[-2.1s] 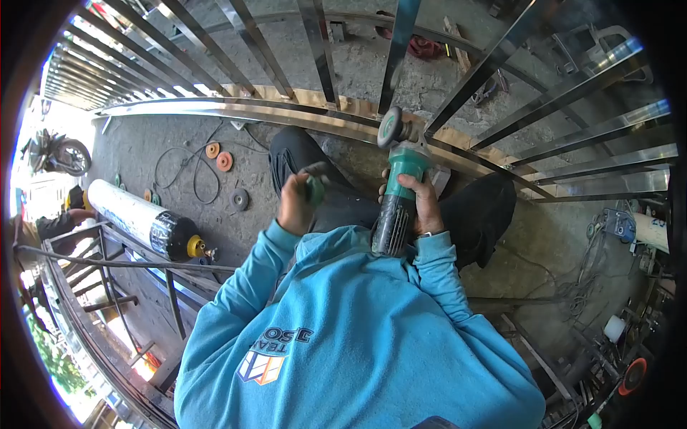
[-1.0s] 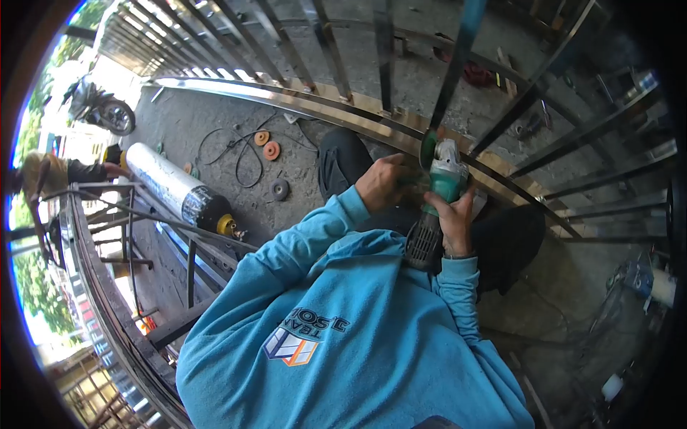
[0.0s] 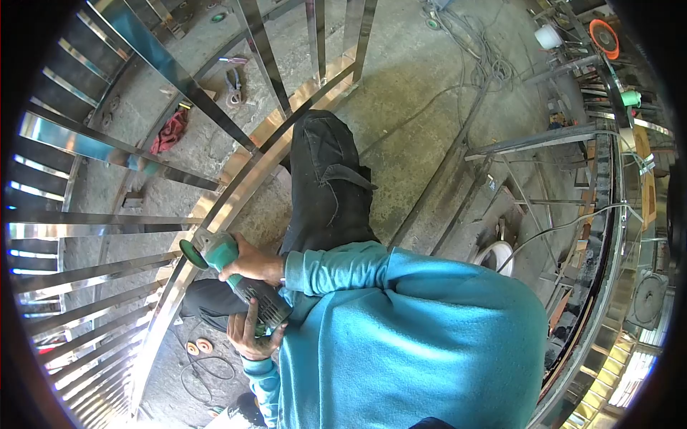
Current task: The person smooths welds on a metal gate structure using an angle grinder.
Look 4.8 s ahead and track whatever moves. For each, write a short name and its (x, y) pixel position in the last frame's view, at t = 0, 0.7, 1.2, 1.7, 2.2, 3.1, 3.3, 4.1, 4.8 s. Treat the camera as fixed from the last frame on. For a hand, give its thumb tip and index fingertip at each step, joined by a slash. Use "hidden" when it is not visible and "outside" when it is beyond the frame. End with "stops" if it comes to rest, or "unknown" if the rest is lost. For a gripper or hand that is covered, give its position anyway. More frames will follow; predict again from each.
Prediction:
green angle grinder: (238, 275) (205, 301) (240, 310) (231, 314) (238, 312) (235, 310) (235, 310) (239, 288) (216, 304)
black power cord: (413, 112) (413, 112) (413, 112) (415, 114) (415, 113) (407, 112) (383, 106) (352, 173) hidden
left hand: (290, 326)/(250, 299) (249, 325)/(240, 303) (275, 326)/(242, 285) (257, 309)/(234, 279) (270, 309)/(251, 284) (267, 296)/(251, 277) (272, 297)/(258, 280) (279, 298)/(250, 271) (286, 353)/(222, 324)
right hand: (221, 278)/(224, 238) (228, 312)/(184, 268) (340, 136)/(346, 132) (388, 210)/(395, 208) (393, 288)/(397, 288) (383, 254)/(388, 247) (385, 255)/(393, 250) (248, 311)/(209, 239) (197, 307)/(192, 285)

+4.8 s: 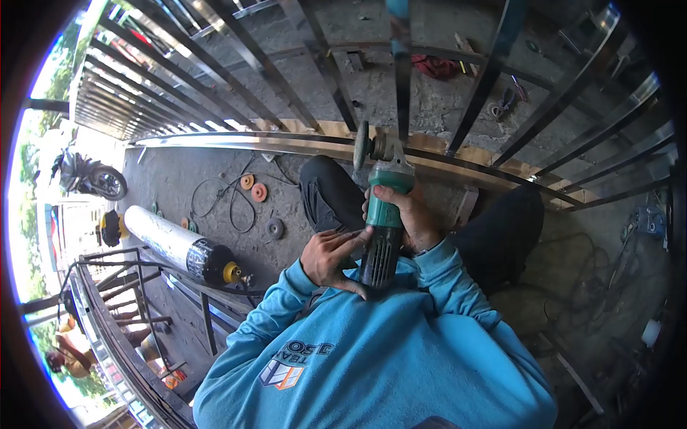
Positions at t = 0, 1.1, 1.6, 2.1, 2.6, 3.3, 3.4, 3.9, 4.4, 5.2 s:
green angle grinder: (385, 209) (340, 186) (350, 169) (347, 167) (382, 192) (345, 164) (346, 165) (397, 185) stops
left hand: (365, 298)/(370, 225) (358, 267)/(331, 206) (374, 212)/(351, 180) (375, 209)/(351, 178) (406, 246)/(377, 199) (370, 210)/(337, 172) (371, 212)/(336, 175) (420, 246)/(387, 190) (419, 237)/(389, 182) (425, 243)/(390, 186)
right hand: (374, 191)/(381, 172) (326, 172)/(356, 139) (337, 163)/(348, 122) (337, 160)/(345, 118) (368, 182)/(383, 139) (332, 157)/(347, 115) (332, 157)/(347, 117) (383, 176)/(399, 134) (384, 168)/(400, 128) (387, 171)/(400, 130)

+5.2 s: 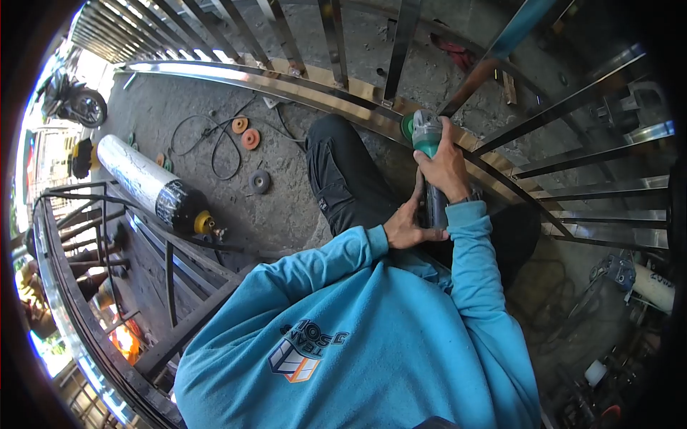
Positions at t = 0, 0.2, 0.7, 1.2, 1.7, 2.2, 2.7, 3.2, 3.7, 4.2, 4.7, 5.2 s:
green angle grinder: (432, 168) (429, 159) (428, 163) (441, 199) (463, 195) (436, 212) (463, 207) (451, 216) (452, 219) (445, 218) (474, 219) (473, 212)
green polishing compound bar: hidden hidden hidden hidden hidden hidden (392, 144) (435, 132) (432, 137) (427, 141) (404, 235) hidden
left hand: (444, 238)/(418, 169) (443, 227)/(414, 161) (442, 238)/(413, 166) (418, 277)/(438, 216) (435, 276)/(439, 213) (414, 292)/(435, 240) (384, 138)/(393, 123) (437, 140)/(436, 125) (429, 134)/(431, 128) (426, 150)/(424, 138) (431, 257)/(419, 236) (418, 282)/(445, 260)
right hand: (419, 153)/(445, 116) (417, 142)/(443, 106) (416, 150)/(443, 114) (432, 181)/(469, 156) (457, 182)/(509, 147) (445, 258)/(421, 214) (443, 233)/(446, 198) (435, 235)/(438, 209) (437, 241)/(440, 204) (431, 238)/(433, 208) (474, 238)/(461, 193) (472, 226)/(460, 190)

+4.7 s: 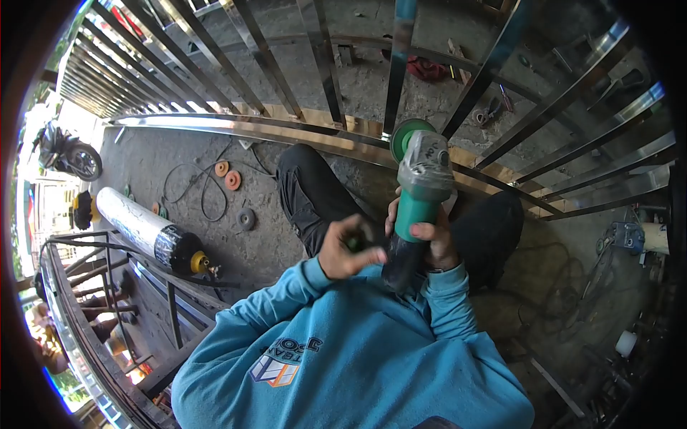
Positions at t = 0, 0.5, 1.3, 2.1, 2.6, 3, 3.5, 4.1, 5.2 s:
green angle grinder: (415, 210) (419, 205) (402, 214) (426, 212) (428, 209) (390, 203) (358, 187) (356, 212) (327, 167)
left hand: (384, 257)/(372, 239) (383, 286)/(400, 258) (364, 283)/(375, 250) (398, 271)/(415, 240) (423, 288)/(411, 245) (343, 200)/(354, 200) (335, 178)/(352, 188) (361, 204)/(364, 205) (322, 147)/(331, 151)
right hand: (415, 228)/(400, 189) (415, 217)/(405, 188) (399, 211)/(388, 209) (429, 200)/(406, 210) (428, 206)/(405, 217) (382, 204)/(373, 207) (344, 208)/(361, 174) (354, 233)/(371, 205) (316, 189)/(324, 174)

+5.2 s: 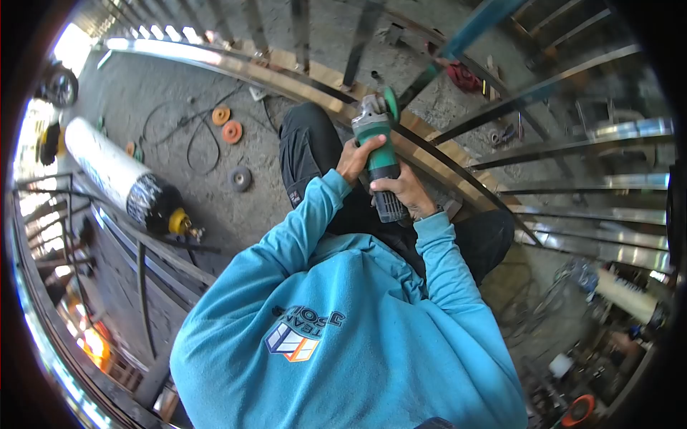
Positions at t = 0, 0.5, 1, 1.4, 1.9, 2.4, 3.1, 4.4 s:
green angle grinder: (380, 159) (376, 157) (375, 158) (371, 155) (364, 148) (380, 179) (377, 165) (418, 203)
left hand: (380, 137)/(380, 140) (379, 137)/(382, 141) (378, 137)/(381, 143) (376, 131)/(375, 138) (373, 122)/(372, 133) (385, 158)/(388, 164) (379, 143)/(382, 149) (423, 184)/(421, 190)
right hand: (372, 184)/(375, 166) (369, 183)/(371, 172) (365, 183)/(368, 175) (359, 176)/(362, 170) (349, 163)/(351, 162) (371, 205)/(374, 198) (366, 189)/(371, 179) (408, 227)/(411, 217)

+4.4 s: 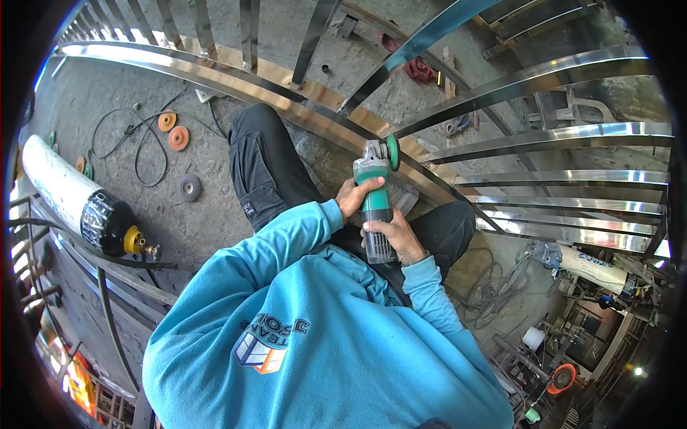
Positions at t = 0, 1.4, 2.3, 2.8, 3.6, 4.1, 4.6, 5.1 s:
green angle grinder: (375, 198) (372, 180) (368, 212) (337, 197) (321, 164) (289, 142) (282, 133) (272, 131)
left hand: (379, 179)/(377, 184) (377, 161)/(374, 167) (370, 196)/(371, 198) (339, 178)/(341, 179) (318, 145)/(322, 148) (285, 120)/(294, 125) (277, 111)/(287, 117) (272, 105)/(283, 115)
right hand: (367, 225)/(369, 214) (365, 207)/(367, 195) (365, 244)/(364, 220) (334, 228)/(340, 205) (320, 197)/(322, 180) (285, 172)/(292, 155) (271, 163)/(278, 150) (257, 157)/(267, 149)

